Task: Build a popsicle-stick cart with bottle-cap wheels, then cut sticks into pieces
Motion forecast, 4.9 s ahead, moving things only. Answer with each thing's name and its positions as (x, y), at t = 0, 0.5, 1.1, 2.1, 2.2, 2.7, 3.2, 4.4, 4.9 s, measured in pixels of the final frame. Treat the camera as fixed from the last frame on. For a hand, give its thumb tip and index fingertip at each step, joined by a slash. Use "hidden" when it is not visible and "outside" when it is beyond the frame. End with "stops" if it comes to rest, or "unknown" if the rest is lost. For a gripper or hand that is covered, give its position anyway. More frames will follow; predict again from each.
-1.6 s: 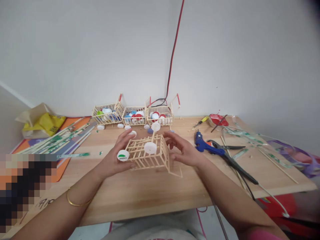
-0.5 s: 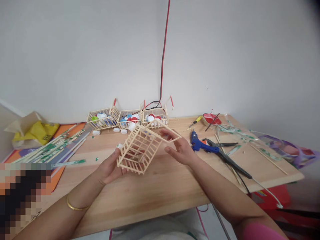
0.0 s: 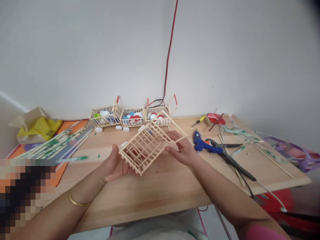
empty wooden stick cart with bottle-cap wheels: (145, 147) (149, 143) (149, 145) (152, 142) (152, 143) (149, 145) (148, 150) (148, 145) (148, 145)
short wooden stick piece: hidden hidden hidden hidden (126, 145) (118, 138) (160, 176) (189, 137) (189, 137)
left hand: (115, 144)/(142, 149) (120, 139)/(139, 147) (128, 145)/(135, 145) (128, 150)/(129, 152) (123, 146)/(125, 146) (115, 142)/(117, 139) (150, 193)/(158, 193) (136, 130)/(134, 136) (136, 127)/(136, 131)
right hand: (165, 149)/(161, 138) (165, 151)/(167, 148) (164, 155)/(165, 150) (169, 149)/(170, 146) (168, 150)/(168, 147) (173, 154)/(173, 148) (176, 186)/(168, 181) (163, 162)/(159, 130) (159, 159)/(158, 129)

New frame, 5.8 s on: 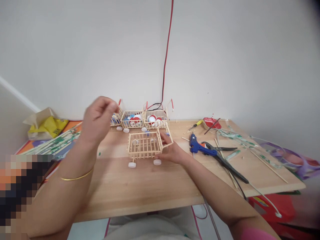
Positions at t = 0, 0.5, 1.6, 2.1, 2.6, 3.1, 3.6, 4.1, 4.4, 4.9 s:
empty wooden stick cart with bottle-cap wheels: (145, 145) (147, 144) (147, 148) (146, 147) (145, 146) (143, 144) (142, 137) (143, 138) (145, 139) (137, 134)
left hand: (115, 104)/(117, 110) (114, 130)/(113, 137) (137, 163)/(134, 130) (137, 162)/(135, 132) (136, 159)/(135, 131) (133, 155)/(133, 132) (137, 152)/(125, 126) (139, 154)/(124, 128) (140, 154)/(126, 130) (136, 150)/(120, 130)
right hand: (155, 158)/(156, 130) (156, 157)/(158, 130) (158, 164)/(160, 133) (158, 164)/(159, 133) (159, 162)/(159, 133) (161, 156)/(160, 134) (165, 146)/(163, 143) (162, 147)/(164, 148) (164, 144)/(165, 148) (185, 129)/(188, 132)

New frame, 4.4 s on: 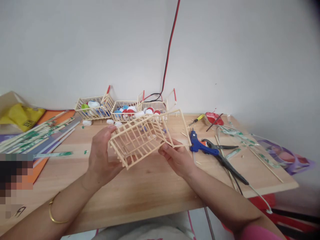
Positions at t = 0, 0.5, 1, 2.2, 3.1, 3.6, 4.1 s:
empty wooden stick cart with bottle-cap wheels: (139, 139) (130, 132) (131, 135) (129, 138) (142, 144) (151, 127) (150, 130)
left hand: (134, 156)/(115, 130) (128, 152)/(105, 131) (123, 148)/(119, 141) (125, 150)/(105, 130) (128, 164)/(114, 126) (104, 153)/(113, 120) (138, 148)/(149, 127)
right hand: (163, 145)/(164, 150) (188, 127)/(192, 130) (156, 145)/(149, 137) (223, 168)/(240, 182) (156, 166)/(156, 118) (159, 153)/(174, 113) (156, 161)/(173, 119)

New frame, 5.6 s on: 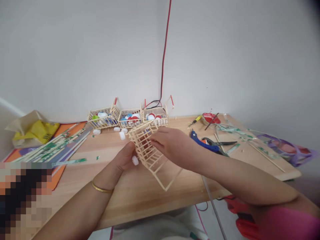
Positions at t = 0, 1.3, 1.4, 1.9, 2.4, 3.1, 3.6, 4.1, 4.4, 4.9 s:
left hand: (134, 143)/(150, 140) (133, 145)/(148, 142) (133, 145)/(148, 143) (134, 145)/(149, 141) (135, 146)/(148, 142) (133, 147)/(149, 139) (132, 144)/(149, 138) (126, 142)/(145, 138) (126, 142)/(146, 138) (129, 143)/(148, 137)
right hand: (154, 143)/(152, 146) (146, 146)/(147, 149) (143, 146)/(146, 148) (150, 140)/(147, 140) (143, 143)/(143, 140) (148, 148)/(147, 145) (179, 116)/(183, 121) (189, 128)/(191, 138) (188, 135)/(180, 132) (162, 132)/(161, 135)

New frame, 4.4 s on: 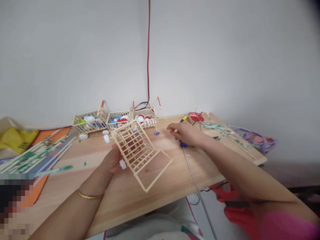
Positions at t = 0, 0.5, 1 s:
right hand: (175, 134)/(168, 132) (149, 133)/(148, 135) (129, 144)/(134, 146)

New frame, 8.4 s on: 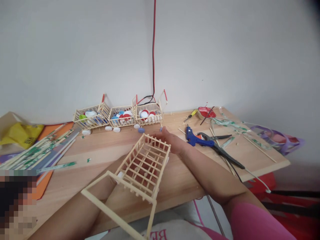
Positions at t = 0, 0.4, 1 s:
empty wooden stick cart with bottle-cap wheels: (145, 167) (146, 162) (148, 156)
right hand: (161, 123)/(147, 140) (162, 127)/(158, 128) (145, 141)/(141, 143)

